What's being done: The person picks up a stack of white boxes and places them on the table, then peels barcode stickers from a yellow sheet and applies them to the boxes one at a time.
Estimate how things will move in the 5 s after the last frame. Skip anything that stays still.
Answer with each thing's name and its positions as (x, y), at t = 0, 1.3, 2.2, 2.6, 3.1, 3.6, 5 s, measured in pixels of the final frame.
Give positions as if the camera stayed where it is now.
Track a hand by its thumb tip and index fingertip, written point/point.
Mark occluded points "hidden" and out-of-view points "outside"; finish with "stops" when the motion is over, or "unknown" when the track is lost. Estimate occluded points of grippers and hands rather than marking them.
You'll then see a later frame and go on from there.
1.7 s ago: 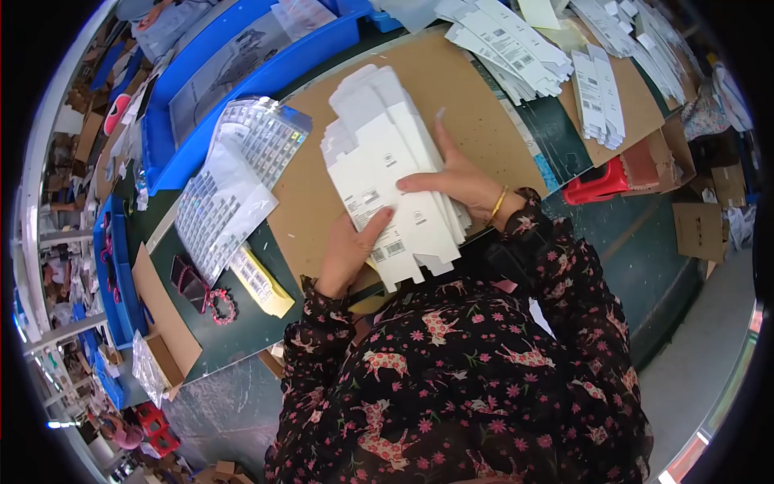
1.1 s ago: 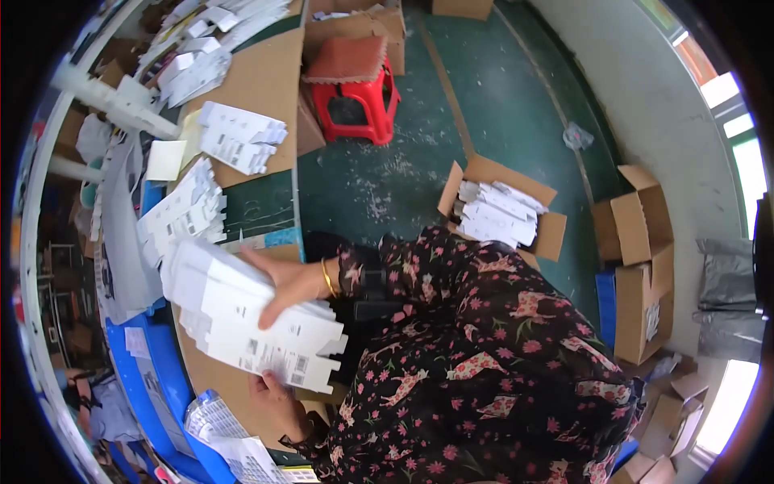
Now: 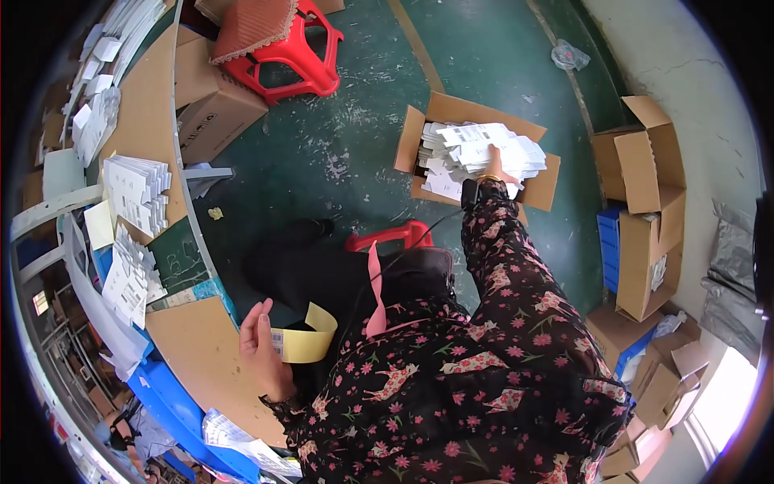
stack of flat white boxes: (486, 150) (486, 128) hidden hidden hidden hidden hidden
yellow sticker backing strip: (307, 341) (316, 344) (268, 393) (265, 412) (263, 417) (263, 414) (265, 432)
small barcode sticker: hidden hidden (224, 368) (243, 402) (259, 409) (259, 408) hidden
left hand: (257, 317)/(258, 306) (268, 331)/(267, 321) (231, 404)/(221, 399) (257, 417)/(253, 411) (257, 423)/(255, 418) (257, 420)/(254, 416) (294, 445)/(291, 446)
right hand: (489, 143)/(519, 178) (494, 160)/(507, 164) (254, 380)/(230, 362) (250, 399)/(234, 396) (253, 405)/(257, 403) (256, 401)/(259, 397) (281, 427)/(272, 426)

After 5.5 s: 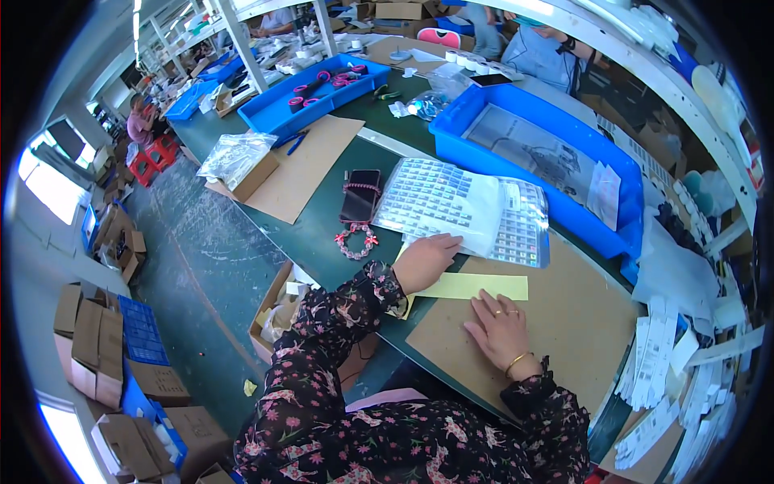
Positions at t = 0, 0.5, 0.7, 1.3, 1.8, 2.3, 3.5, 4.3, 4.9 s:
yellow sticker backing strip: (469, 287) (505, 268) stops
white folding box: hidden hidden (665, 361) (659, 352) (656, 346) (618, 373) (577, 379) (574, 373) (584, 401)
left hand: (447, 264)/(455, 252) (427, 285)/(433, 277) (467, 317)/(467, 310) (531, 395)/(532, 387) (505, 405)/(502, 397) (529, 429)/(579, 397) (538, 389)/(566, 332) (558, 359)/(581, 329) (568, 401)/(596, 368)
right hand: (469, 324)/(476, 301) (511, 320)/(513, 320) (596, 381)/(597, 383) (638, 377)/(659, 384) (651, 375)/(669, 379) (627, 415)/(638, 403) (586, 385)/(592, 359) (544, 381)/(586, 350) (584, 382)/(587, 379)

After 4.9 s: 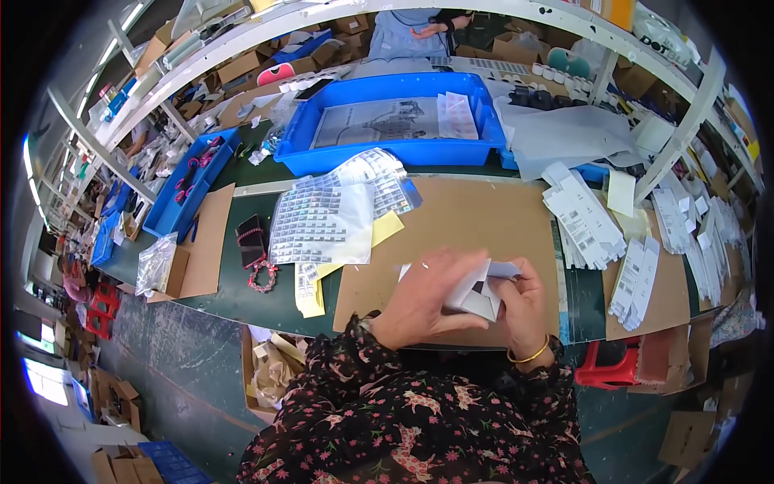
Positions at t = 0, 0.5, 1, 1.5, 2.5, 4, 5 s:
white folding box: (474, 288) (461, 299) (471, 319) (501, 330) (682, 350) (708, 282) (702, 256)
left hand: (479, 299)/(480, 254) (465, 334)/(469, 276) (462, 350)/(481, 282) (472, 345)/(494, 296) (472, 331)/(488, 305) (449, 341)/(440, 321) (579, 309)/(567, 306)
right hand: (495, 275)/(496, 271) (482, 303)/(481, 276) (471, 318)/(478, 299) (484, 330)/(499, 306) (655, 383)/(662, 385) (694, 324)/(704, 327) (696, 290)/(706, 290)

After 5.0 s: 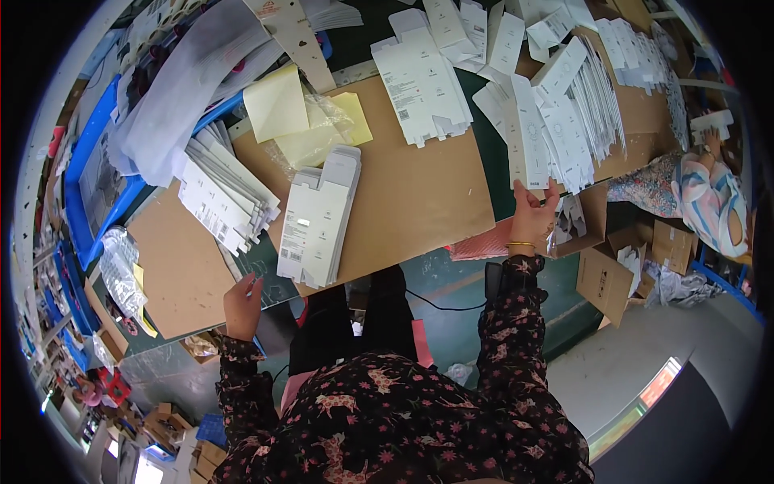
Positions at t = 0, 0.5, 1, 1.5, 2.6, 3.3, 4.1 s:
white folding box: (522, 136) (514, 130) (483, 96) (483, 96) hidden hidden hidden
stack of flat white boxes: (421, 82) (421, 82) (421, 88) (420, 81) (426, 132) (197, 284) (183, 308)
left hand: (259, 282)/(254, 276) (285, 282)/(277, 271) (291, 269)/(268, 252) (307, 265)/(278, 246) (227, 312)/(214, 307) (207, 304)/(190, 283) (198, 301)/(189, 290)
right hand: (517, 182)/(548, 178) (515, 175)/(548, 167) (452, 102)/(472, 95) (431, 101)/(453, 98) (479, 143)/(457, 146) (253, 300)/(251, 256) (214, 331)/(209, 294)

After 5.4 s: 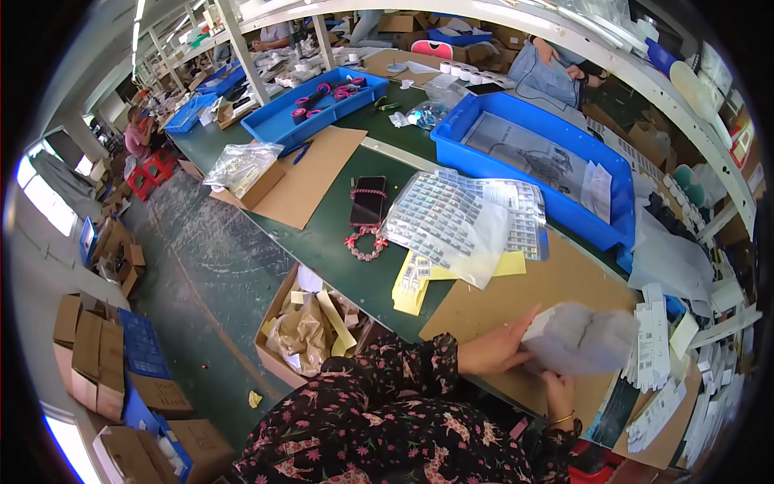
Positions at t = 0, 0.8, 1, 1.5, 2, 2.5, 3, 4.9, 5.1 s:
stack of flat white boxes: (578, 339) (542, 340) (540, 340) (542, 337) (545, 338) (545, 337) (545, 339) hidden (544, 337)
left hand: (530, 356)/(539, 302) (529, 351)/(526, 317) (521, 356)/(513, 312) (513, 364)/(514, 317) (519, 362)/(514, 317) (523, 360)/(514, 319) (520, 371)/(525, 328) unknown

